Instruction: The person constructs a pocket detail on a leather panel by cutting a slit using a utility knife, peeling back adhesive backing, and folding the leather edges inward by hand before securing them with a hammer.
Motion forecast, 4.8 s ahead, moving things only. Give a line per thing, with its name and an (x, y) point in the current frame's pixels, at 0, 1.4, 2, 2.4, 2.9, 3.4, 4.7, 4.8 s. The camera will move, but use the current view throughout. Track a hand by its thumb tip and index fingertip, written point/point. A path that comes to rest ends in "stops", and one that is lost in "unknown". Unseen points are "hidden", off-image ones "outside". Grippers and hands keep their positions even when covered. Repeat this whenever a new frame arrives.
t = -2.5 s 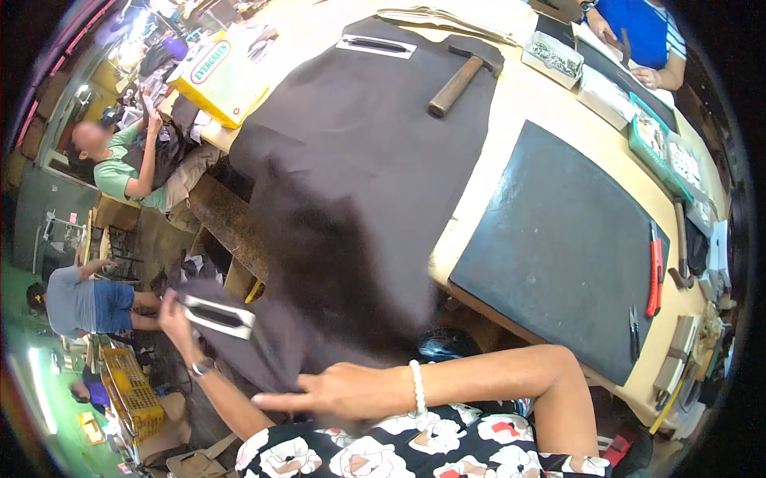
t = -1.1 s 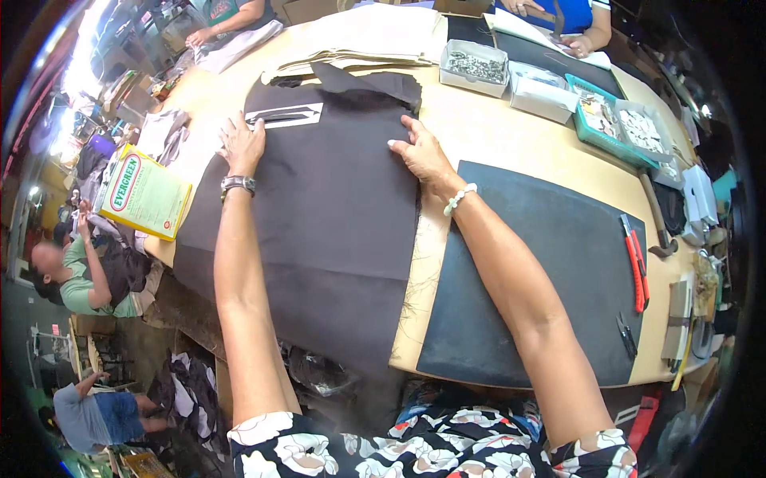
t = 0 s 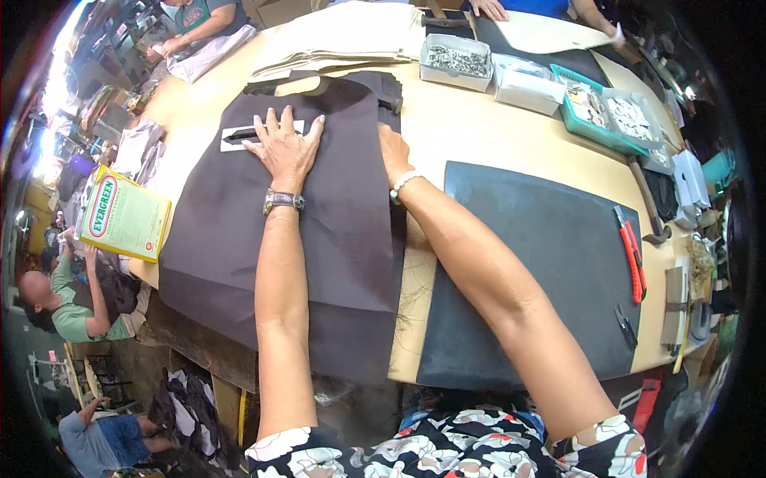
dark brown panel with white pocket frame: (314, 221) (330, 252) stops
dark brown panel with white pocket frame: hidden hidden (589, 466) (584, 456) (598, 470) (626, 416) (295, 372) (271, 374)
wooden-handled hammer: hidden (368, 111) (352, 127) stops
left hand: (316, 123)/(282, 109) (315, 124)/(280, 108) (296, 139)/(266, 107) (443, 288)/(425, 231) (508, 334)/(514, 283) (585, 418)/(605, 359) (221, 262)/(219, 248) (211, 249)/(213, 238)
right hand: (360, 133)/(366, 132) (330, 214)/(346, 175) (619, 411)/(624, 418) (595, 422)/(599, 426) outside (592, 441)/(607, 401) outside outside

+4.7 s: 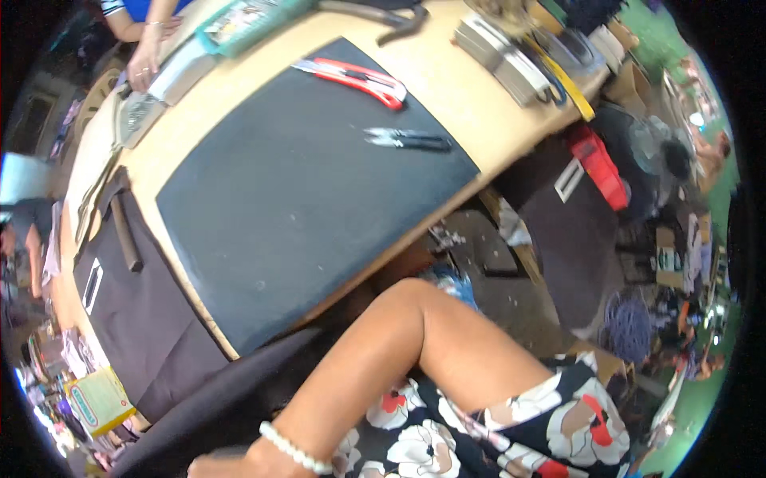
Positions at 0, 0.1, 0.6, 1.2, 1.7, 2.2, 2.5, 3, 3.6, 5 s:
dark brown panel with white pocket frame: (227, 400) (207, 413) (217, 300) (194, 272) (229, 266) (240, 260) (243, 270) (240, 274) (234, 275) (246, 275)
red utility knife: (354, 80) (354, 80) (354, 80) (354, 80) (354, 80) (354, 80) (343, 70) (302, 133) (277, 192) (248, 179)
black thread snips: (408, 140) (408, 140) (408, 140) (428, 132) (443, 127) (385, 152) (374, 144) stops
left hand: (139, 370)/(136, 363) (127, 368)/(127, 361) (134, 178)/(138, 178) (318, 255)/(281, 203) (371, 258)/(353, 207) (338, 242)/(314, 206) (216, 198)/(204, 175) (226, 176)/(214, 162) (233, 170)/(200, 136) (230, 179)/(207, 136)
right hand: outside outside (286, 239)/(274, 219) (357, 162)/(335, 126) (471, 144)/(471, 108) (417, 169)/(415, 127) (370, 86)/(384, 63) (323, 154)/(311, 121) (311, 205)/(267, 177) (260, 182)/(239, 171)

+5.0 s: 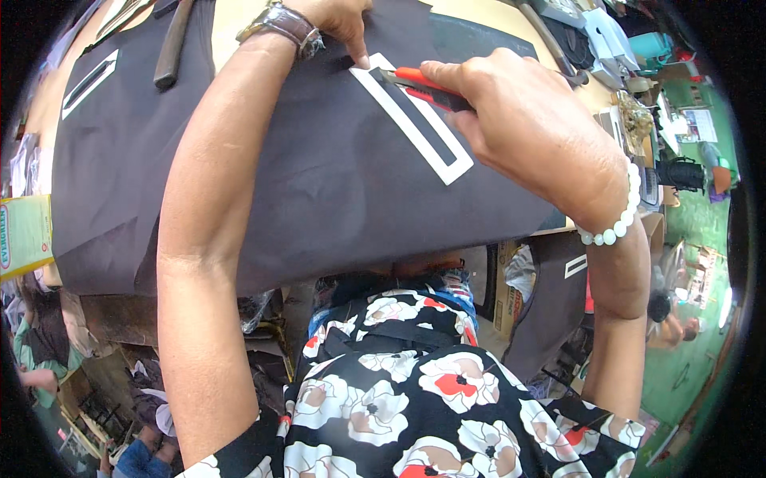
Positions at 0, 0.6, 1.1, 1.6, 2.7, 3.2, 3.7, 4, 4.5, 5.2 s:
dark brown panel with white pocket frame: (329, 173) (333, 175) (336, 160) (341, 168) (394, 144) (415, 151) (410, 141) (411, 146) (418, 148) (429, 155)
red utility knife: (431, 87) (483, 165) (525, 155) (530, 79) stops
black thread snips: (533, 154) (533, 154) (533, 154) (533, 154) (468, 185) (471, 183) (461, 199) (457, 211) (466, 211) (495, 248)
left hand: (360, 64)/(359, 9) (358, 64)/(357, 8) (266, 61)/(231, 49) (312, 81)/(281, 83) (408, 126)/(390, 130) (435, 150)/(433, 141) (423, 155)/(424, 145) (427, 166)/(428, 157) (438, 173)/(439, 166) (447, 184)/(450, 166)
right hand: (459, 105)/(434, 73) (517, 214)/(491, 151) (536, 186)/(535, 147) (536, 110)/(556, 93) (477, 173)/(469, 169) (477, 171)/(477, 168) (472, 207)/(476, 207) (471, 213)/(472, 213) (479, 204)/(481, 202) (487, 227)/(485, 191)

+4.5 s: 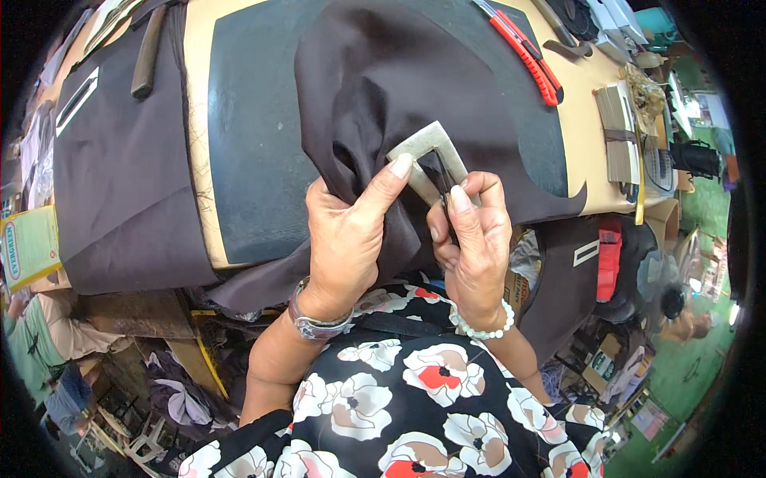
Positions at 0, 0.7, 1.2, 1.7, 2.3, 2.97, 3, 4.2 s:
dark brown panel with white pocket frame: (377, 131) (391, 138) (382, 144) (325, 153) (212, 201) (227, 155) (246, 146) (297, 160)
black thread snips: (446, 197) (475, 241) (433, 176) (510, 204) (600, 171) (573, 169) (579, 176) (473, 188)
left hand: (400, 158)/(405, 149) (413, 169)/(418, 149) (406, 185)/(414, 167) (298, 146)/(281, 120) (73, 177)/(90, 138) (337, 89)/(345, 84) (360, 85)/(365, 78) (418, 146)/(393, 112)
right hand: (455, 190)/(460, 187) (467, 216)/(457, 175) (433, 163)/(426, 144) (489, 215)/(496, 193) (502, 191)/(527, 93) (580, 153)/(558, 115) (581, 166)/(560, 124) (478, 171)/(481, 160)

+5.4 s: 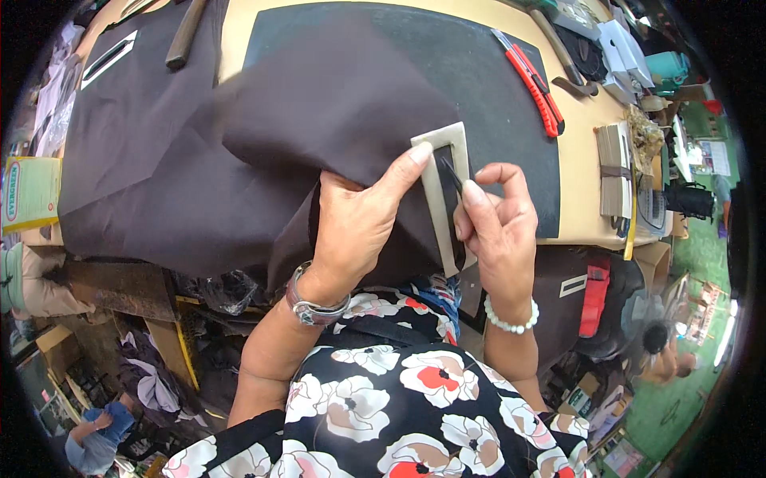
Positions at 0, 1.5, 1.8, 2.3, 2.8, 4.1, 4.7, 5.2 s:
dark brown panel with white pocket frame: (311, 155) (333, 142) (334, 139) (324, 159) (312, 146) (354, 222) (349, 229) (332, 225)
black thread snips: (456, 185) (529, 173) (543, 174) stops
left hand: (424, 154)/(407, 127) (407, 143)/(388, 110) (417, 151)/(406, 117) (413, 154)/(406, 127) (382, 122)/(369, 97) (393, 200)/(409, 190) (378, 198)/(378, 186) (339, 193)/(332, 170)
right hand: (469, 185)/(475, 177) (515, 171)/(528, 146) (451, 170)/(449, 153) (424, 109)/(431, 104) (449, 221)/(467, 176) (482, 225)/(481, 193) (442, 198)/(459, 140) (413, 190)/(426, 124)

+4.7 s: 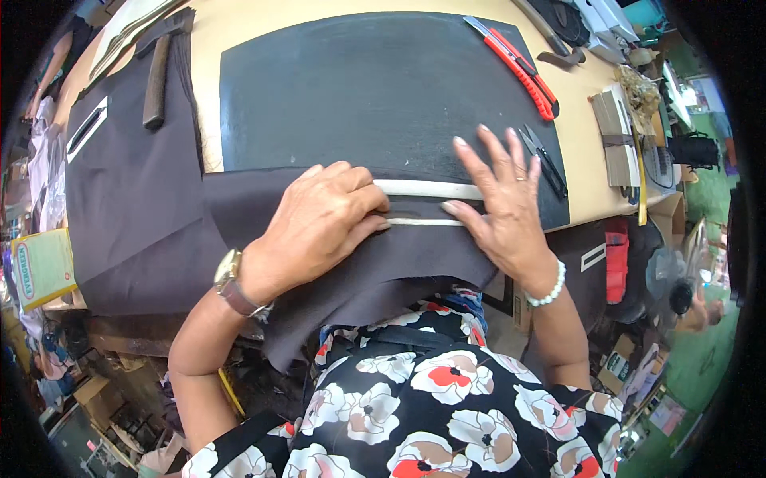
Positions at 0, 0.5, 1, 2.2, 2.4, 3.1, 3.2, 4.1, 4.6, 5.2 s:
dark brown panel with white pocket frame: (359, 257) (342, 257) (341, 257) (289, 71) (328, 59) (368, 23) (374, 49) outside outside (373, 133)
left hand: (382, 223)/(379, 211) (343, 224)/(330, 204) (341, 223)/(329, 198) (287, 172)/(272, 146) (254, 155)/(257, 139) (177, 22)/(291, 2) (224, 44)/(343, 40) unknown
right hand: (446, 206)/(453, 145) (416, 205)/(415, 137) (371, 219)/(357, 142) outside (554, 3)/(547, 12) outside outside outside (609, 36)/(615, 24) (522, 194)/(520, 170)

